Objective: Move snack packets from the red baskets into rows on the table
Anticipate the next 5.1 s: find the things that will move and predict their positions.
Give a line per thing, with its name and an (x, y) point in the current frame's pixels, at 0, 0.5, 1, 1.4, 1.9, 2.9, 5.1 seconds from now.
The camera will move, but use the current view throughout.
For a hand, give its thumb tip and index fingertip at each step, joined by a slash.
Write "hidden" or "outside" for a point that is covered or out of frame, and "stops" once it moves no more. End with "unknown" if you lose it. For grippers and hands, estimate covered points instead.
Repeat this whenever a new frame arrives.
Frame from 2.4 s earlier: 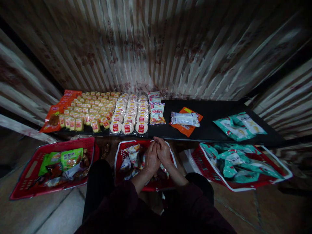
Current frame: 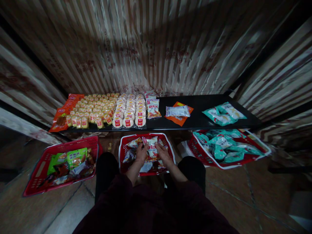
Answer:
right hand: (156, 143)/(152, 144) (155, 152)/(154, 148) (156, 153)/(157, 148) (156, 154)/(157, 147) (156, 155)/(156, 149) (151, 156)/(150, 147) (149, 151)/(151, 143)

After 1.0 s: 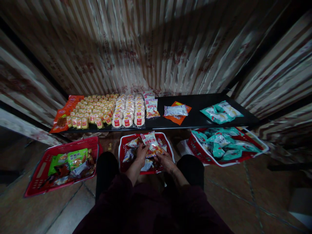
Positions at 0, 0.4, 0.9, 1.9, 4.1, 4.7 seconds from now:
white snack packet with red lettering and striped edges: (152, 144) (151, 145) (151, 145) (148, 144) (146, 146) (150, 144)
right hand: (155, 151)/(156, 147) (155, 152)/(156, 146) (155, 154)/(155, 148) (150, 155)/(150, 146) (148, 150)/(150, 142) (147, 151)/(150, 144)

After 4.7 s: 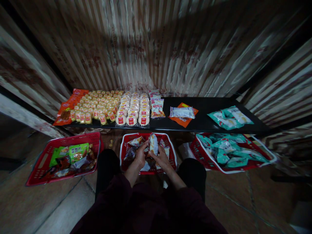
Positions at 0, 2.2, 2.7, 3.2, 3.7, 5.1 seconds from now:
white snack packet with red lettering and striped edges: (153, 145) (162, 124) (162, 116) (160, 113) (160, 113) (159, 110)
left hand: (147, 144)/(149, 140) (160, 129)/(157, 125) (160, 123)/(156, 116) (158, 125)/(159, 115) (159, 122)/(161, 113) (162, 114)/(162, 105)
right hand: (150, 151)/(153, 144) (168, 125)/(164, 125) (167, 115)/(164, 118) (165, 114)/(163, 114) (166, 114)/(166, 112) (168, 104)/(167, 104)

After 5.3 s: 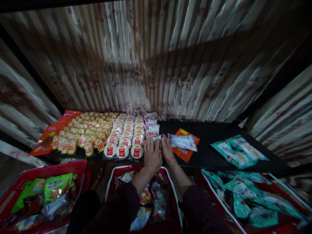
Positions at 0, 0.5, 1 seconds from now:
right hand: (163, 137)/(162, 134) (167, 137)/(165, 135) (171, 139)/(166, 135)

